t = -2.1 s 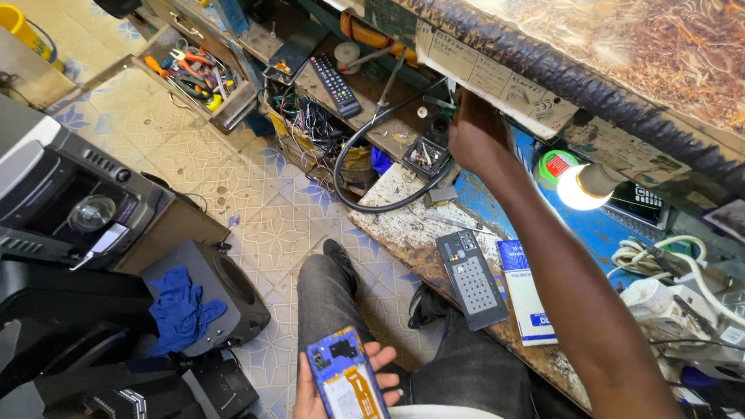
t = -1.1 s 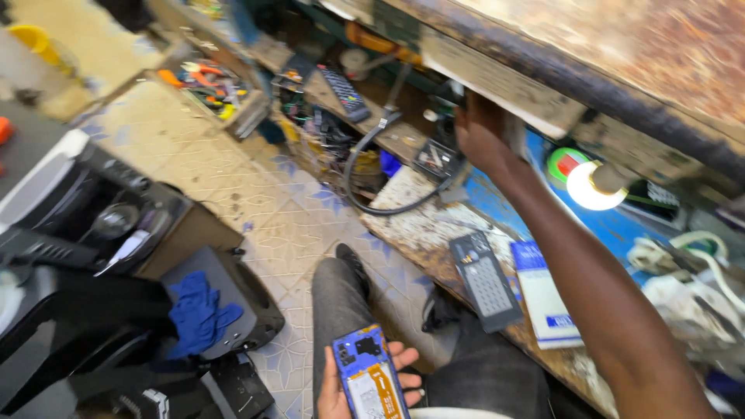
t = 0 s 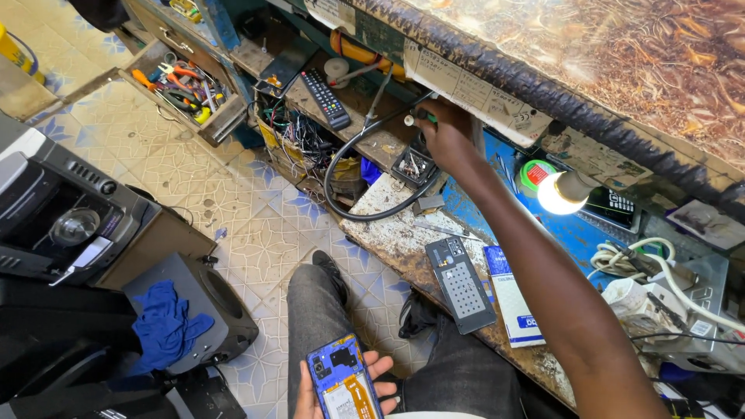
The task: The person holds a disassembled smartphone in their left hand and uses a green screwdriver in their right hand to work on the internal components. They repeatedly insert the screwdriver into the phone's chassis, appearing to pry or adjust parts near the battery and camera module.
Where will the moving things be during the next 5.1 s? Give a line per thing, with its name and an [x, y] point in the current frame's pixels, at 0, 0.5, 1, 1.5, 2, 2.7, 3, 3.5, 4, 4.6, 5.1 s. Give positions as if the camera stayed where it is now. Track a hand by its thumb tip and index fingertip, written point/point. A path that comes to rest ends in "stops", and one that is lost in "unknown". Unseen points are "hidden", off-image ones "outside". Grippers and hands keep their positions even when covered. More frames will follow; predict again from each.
blue smartphone with exposed battery: [345, 384] [369, 346] [404, 337] [415, 331] [430, 319] [438, 318] [439, 322] [442, 323] [440, 330] [444, 332] [435, 324]
green screwdriver: hidden [482, 267] [502, 318] [522, 327] [524, 318] [531, 335] [526, 335] [499, 338] [494, 350] [496, 355] [489, 347]
left hand: [301, 363]/[374, 355] [314, 315]/[394, 291] [349, 305]/[446, 296] [383, 297]/[443, 303] [399, 282]/[458, 289] [402, 283]/[469, 288] [408, 283]/[464, 282] [418, 289]/[464, 288] [419, 295]/[461, 296] [423, 293]/[469, 298] [415, 294]/[453, 290]
right hand: [417, 121]/[417, 107] [510, 262]/[505, 260] [536, 311]/[521, 314] [521, 336]/[530, 328] [527, 319]/[532, 318] [535, 342]/[544, 337] [537, 343]/[543, 338] [513, 348]/[513, 340] [510, 362]/[514, 355] [504, 375]/[515, 353] [499, 364]/[508, 346]

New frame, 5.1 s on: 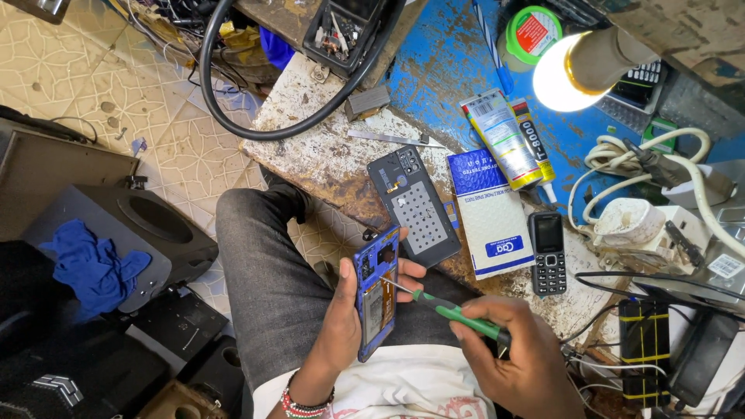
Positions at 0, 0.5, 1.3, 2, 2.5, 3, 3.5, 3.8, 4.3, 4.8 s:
green screwdriver: [448, 311] [448, 309] [468, 244] [477, 271] [475, 295] [434, 317] stops
left hand: [344, 263]/[402, 236] [346, 269]/[400, 239] [310, 244]/[395, 228] [310, 238]/[412, 227] [320, 241]/[401, 213] [340, 246]/[403, 220] [344, 255]/[401, 227] [339, 257]/[396, 224] [344, 261]/[399, 227] [343, 260]/[400, 230]
right hand: [460, 331]/[473, 309] [457, 334]/[474, 307] [471, 257]/[481, 244] [487, 285]/[492, 275] [492, 311]/[501, 297] [453, 332]/[453, 319] [466, 331]/[457, 317] [453, 341]/[465, 308] [453, 348]/[466, 310] [456, 324]/[461, 327]

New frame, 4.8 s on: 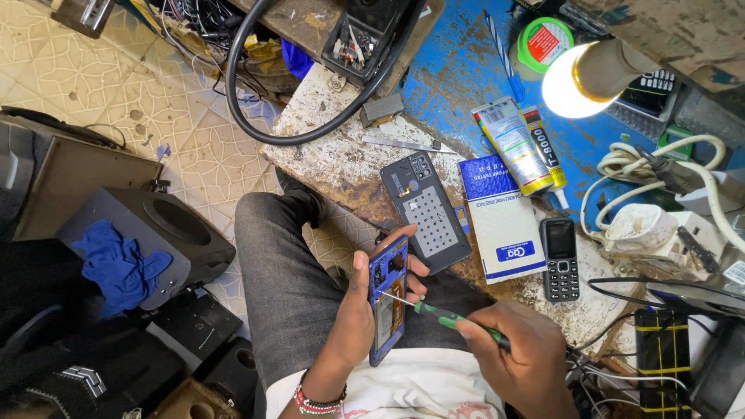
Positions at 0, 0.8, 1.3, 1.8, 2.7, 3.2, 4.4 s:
blue smartphone with exposed battery: [389, 300] [378, 293] [385, 291] [398, 277] stops
green screwdriver: [447, 318] [487, 253] [486, 252] [498, 260] [505, 261] [501, 263] [506, 269]
left hand: [358, 254]/[413, 230] [334, 241]/[409, 229] [339, 237]/[415, 224] [346, 220]/[433, 214] [353, 214]/[440, 212] [349, 217]/[441, 217] [352, 223]/[442, 218]
right hand: [465, 324]/[470, 327] [491, 265]/[500, 255] [492, 265]/[501, 255] [505, 275]/[517, 261] [513, 276]/[524, 264] [508, 278]/[516, 270] [511, 286]/[521, 272]

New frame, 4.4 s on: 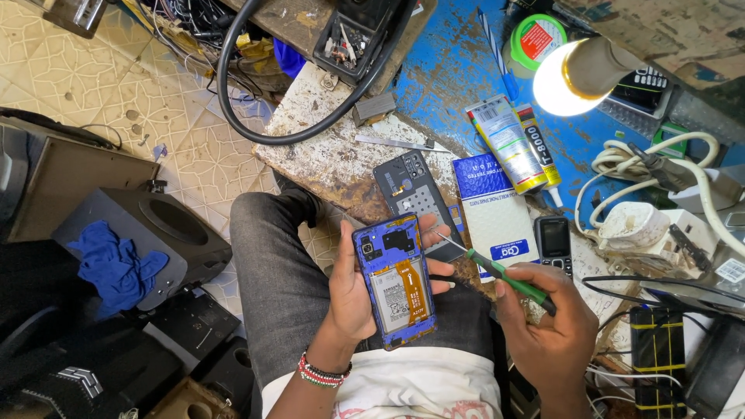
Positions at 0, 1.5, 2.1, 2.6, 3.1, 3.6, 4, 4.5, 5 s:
blue smartphone with exposed battery: [395, 280] [388, 290] [378, 299] [382, 303] [376, 299] [382, 292] [381, 294] [388, 298] [387, 297]
green screwdriver: [498, 270] [474, 284] [464, 284] [463, 285] [470, 254] [481, 266] [481, 276] [453, 298] [446, 296]
left hand: [343, 226]/[434, 219] [358, 259]/[418, 229] [352, 262]/[408, 237] [358, 260]/[410, 236] [328, 242]/[405, 229] [328, 233]/[420, 227] [330, 234]/[417, 224] [350, 241]/[416, 223] [361, 245]/[416, 225]
right hand: [504, 287]/[513, 272] [501, 294]/[492, 303] [473, 303]/[487, 286] [480, 291]/[478, 292] [477, 265]/[482, 255] [492, 279]/[500, 268] [489, 293]/[490, 284] [467, 316]/[468, 305] [463, 316]/[462, 303]

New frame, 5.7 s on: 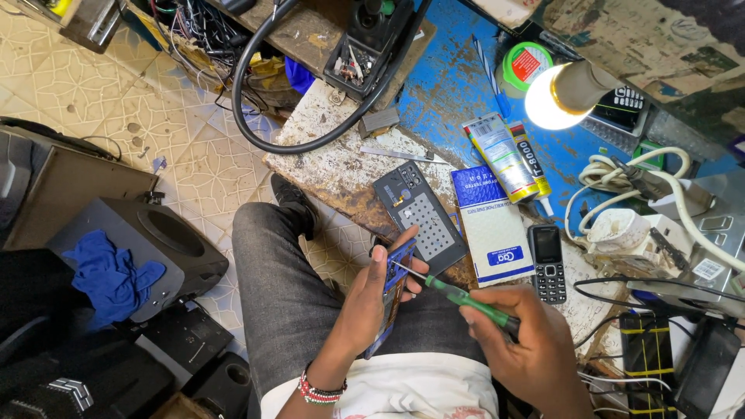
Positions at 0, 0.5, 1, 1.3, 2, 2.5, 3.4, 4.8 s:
blue smartphone with exposed battery: [390, 297] [390, 297] [391, 319] [395, 311] [381, 302] [390, 297] [386, 304] [380, 305]
green screwdriver: [456, 294] [456, 299] [460, 297] [484, 255] [475, 246] [481, 264] [487, 290] [461, 304]
left hand: [378, 251]/[415, 229] [378, 253]/[412, 228] [369, 264]/[413, 242] [362, 249]/[425, 245] [339, 240]/[410, 233] [334, 232]/[423, 223] [334, 240]/[413, 224] [347, 265]/[408, 247]
right hand: [468, 316]/[477, 299] [469, 321]/[479, 301] [476, 308]/[475, 296] [489, 272]/[495, 257] [477, 258]/[480, 243] [488, 281]/[491, 264] [496, 309]/[495, 298] [471, 322]/[477, 301]

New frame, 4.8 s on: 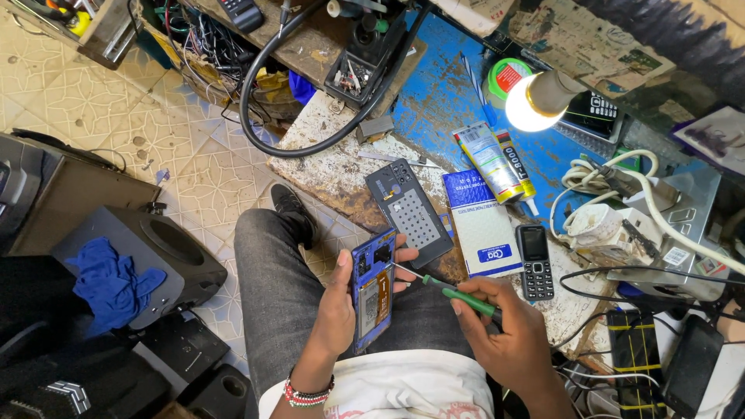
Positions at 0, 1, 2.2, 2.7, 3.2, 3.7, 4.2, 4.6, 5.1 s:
blue smartphone with exposed battery: [374, 291] [368, 295] [366, 295] [349, 275] [362, 269] [370, 268] [373, 270] [364, 261] [357, 256]
green screwdriver: [449, 292] [442, 290] [440, 291] [471, 252] [466, 252] [471, 266] [466, 277] [442, 317] [414, 341]
left hand: [343, 252]/[400, 239] [342, 254]/[397, 243] [338, 254]/[398, 243] [305, 243]/[375, 237] [326, 236]/[399, 232] [328, 237]/[412, 235] [335, 238]/[412, 234] [331, 235]/[389, 216] [326, 234]/[380, 217]
right hand: [459, 308]/[464, 289] [462, 300]/[460, 303] [455, 299]/[456, 298] [474, 267]/[482, 251] [471, 265]/[478, 252] [487, 270]/[484, 262] [472, 294]/[475, 282] [457, 329]/[455, 319] [426, 353]/[422, 345]

